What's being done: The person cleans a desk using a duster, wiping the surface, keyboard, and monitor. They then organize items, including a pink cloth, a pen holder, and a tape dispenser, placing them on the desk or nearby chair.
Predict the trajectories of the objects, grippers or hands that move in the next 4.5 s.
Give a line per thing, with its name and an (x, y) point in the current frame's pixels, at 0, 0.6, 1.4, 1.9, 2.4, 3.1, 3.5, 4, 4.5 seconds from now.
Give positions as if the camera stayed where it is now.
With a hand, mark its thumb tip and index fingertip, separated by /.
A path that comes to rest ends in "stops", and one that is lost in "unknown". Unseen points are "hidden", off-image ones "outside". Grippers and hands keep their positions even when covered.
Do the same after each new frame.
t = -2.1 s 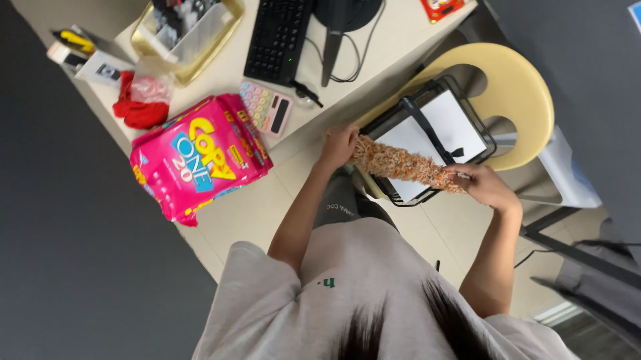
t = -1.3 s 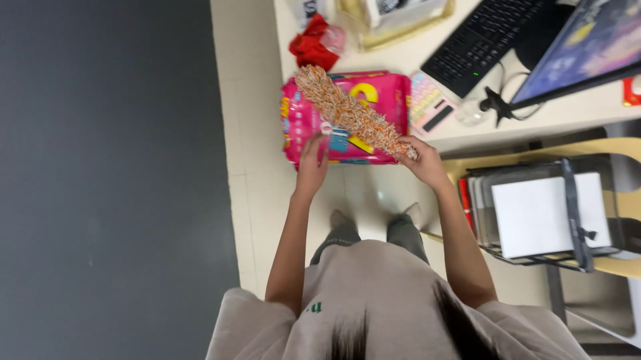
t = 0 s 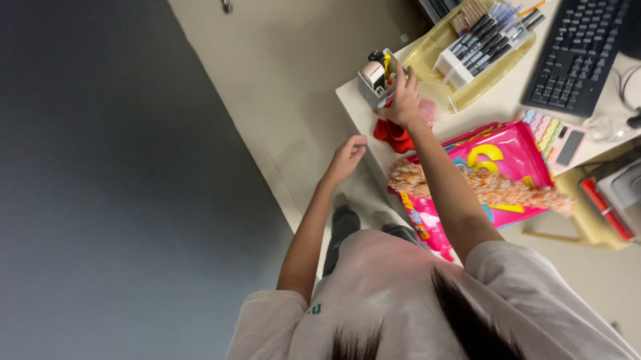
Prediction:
white pen holder with tape and stationery: (381, 80) (380, 96) (614, 273) outside outside outside outside outside outside
left hand: (364, 149)/(365, 138) (380, 132)/(355, 85) (579, 294)/(615, 242) outside outside outside outside outside outside
right hand: (375, 113)/(399, 62) (373, 115)/(415, 81) (621, 318)/outside outside outside outside outside outside outside

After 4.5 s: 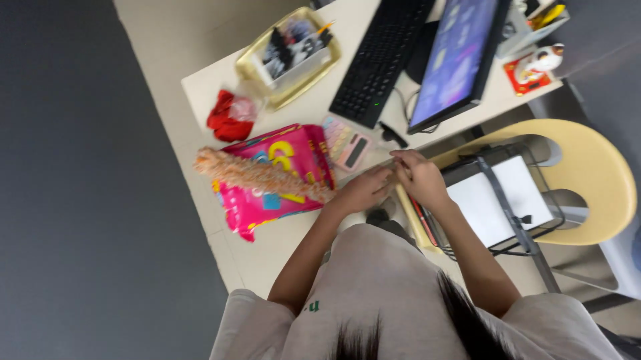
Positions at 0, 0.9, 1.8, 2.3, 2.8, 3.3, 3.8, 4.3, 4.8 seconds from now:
orange fluffy duster: (262, 177) (262, 177) (262, 177) (262, 177) (262, 177) (262, 177) (262, 177) (271, 176) (279, 77)
left hand: (389, 188)/(390, 175) (196, 229)/(195, 216) (131, 136)/(132, 113) (116, 77)/(122, 56) outside outside outside outside outside
right hand: (399, 165)/(394, 153) (226, 198)/(216, 180) (115, 130)/(111, 110) (97, 65)/(103, 49) outside outside outside (266, 157)/(266, 174) (265, 55)/(279, 48)

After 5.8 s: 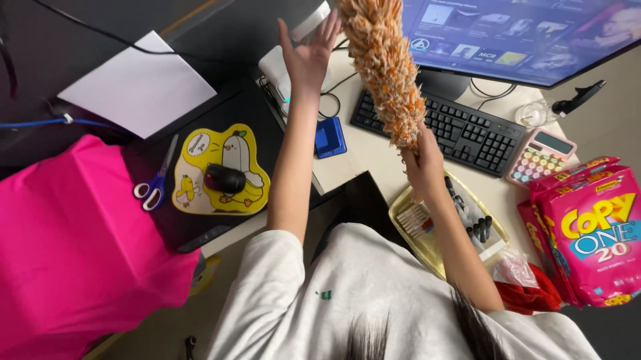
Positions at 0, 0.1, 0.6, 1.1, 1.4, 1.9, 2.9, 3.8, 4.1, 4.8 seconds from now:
orange fluffy duster: (389, 75) (387, 67) (342, 83) (368, 108) (380, 96) (365, 83) (356, 110) (376, 123) (371, 128) (377, 186)
white round desk lamp: (312, 25) (318, 24) (315, 47) (313, 70) (312, 65) (298, 57) (328, 44) (330, 60) stops
left hand: (279, 26)/(317, 10) (301, 21)/(316, 5) (304, 59)/(320, 48) (291, 53)/(305, 41) (290, 49)/(304, 37) (276, 39)/(290, 23) (304, 34)/(315, 25) (350, 130)/(328, 124) (340, 126)/(323, 123) (335, 126)/(313, 124)
right hand: (407, 148)/(417, 118) (405, 137)/(414, 106) (391, 142)/(391, 122) (390, 135)/(384, 117) (384, 126)/(390, 117) (363, 111)/(370, 96) (375, 143)/(370, 126) (392, 166)/(396, 143) (387, 171)/(390, 149) (398, 227)/(397, 202)

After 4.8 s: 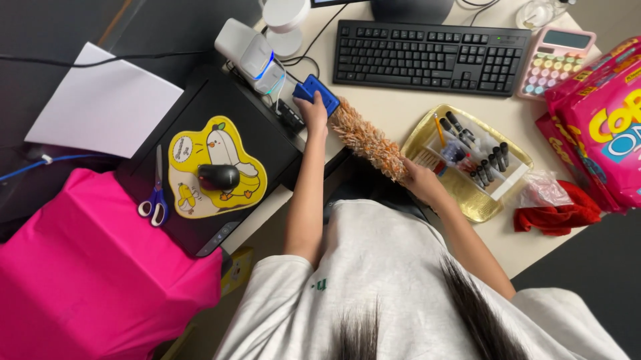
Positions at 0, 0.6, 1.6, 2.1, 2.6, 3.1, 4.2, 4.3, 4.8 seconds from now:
orange fluffy duster: (373, 145) (430, 121) (621, 98) (625, 125) (625, 125) (625, 125) (625, 125) (625, 125) hidden
small blue flat case: (317, 96) (320, 108) stops
gold tray with marker organizer: (468, 162) (468, 162) (468, 162) (468, 162) (468, 162) (459, 157) (330, 203) (303, 219) (147, 301)
clear plastic bag: (541, 190) (541, 190) (541, 190) (541, 190) (541, 190) (541, 190) (419, 247) (390, 264) (200, 350)
left hand: (317, 92)/(295, 96) (349, 110)/(330, 100) (531, 166)/(535, 159) (452, 178)/(455, 169) (414, 189)/(405, 178) (424, 179)/(419, 176) (293, 235)/(287, 228) (267, 252)/(259, 244) (122, 347)/(114, 341)
right hand: (406, 180)/(400, 155) (452, 181)/(458, 151) (602, 166)/(635, 130) (495, 174)/(511, 146) (523, 170)/(531, 153) (506, 139)/(501, 130) (374, 156)/(370, 146) (342, 169)/(336, 159) (164, 245)/(155, 240)

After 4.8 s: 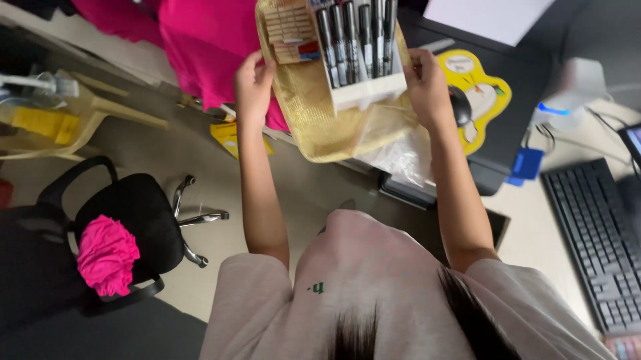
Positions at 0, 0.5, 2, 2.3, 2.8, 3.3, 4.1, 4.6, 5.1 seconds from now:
gold tray with marker organizer: (339, 70) outside (220, 25) (220, 25) (236, 10) (237, 9) (252, 26) stops
clear plastic bag: (393, 145) (287, 58) (289, 6) (279, 4) (276, 5) (265, 11) (208, 34) hidden hidden
left hand: (274, 62)/(273, 51) outside (235, 116)/(239, 109) (227, 115)/(227, 105) outside outside (167, 118)/(152, 99) (129, 156)/(118, 142) (72, 137)/(62, 128)
right hand: (405, 67)/(407, 56) outside outside outside (302, 2)/outside (283, 5)/outside (157, 118)/(133, 105) (129, 152)/(109, 139) (58, 132)/(36, 124)

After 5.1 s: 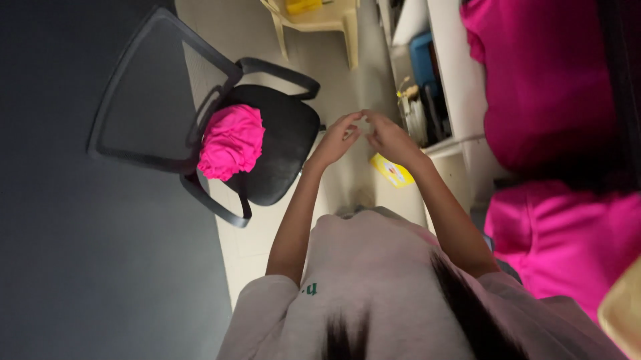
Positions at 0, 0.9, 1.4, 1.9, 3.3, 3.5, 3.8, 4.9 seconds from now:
crumpled pink cloth: (232, 141) (232, 141) (232, 141) (232, 141) (232, 141) (232, 141) (232, 141) (211, 152)
left hand: (358, 132)/(360, 112) (302, 1)/outside outside outside outside outside (244, 39)/(237, 34) (208, 160)/(203, 161)
right hand: (368, 137)/(363, 113) (319, 1)/outside outside outside outside outside (241, 30)/(221, 25) (197, 132)/(188, 133)

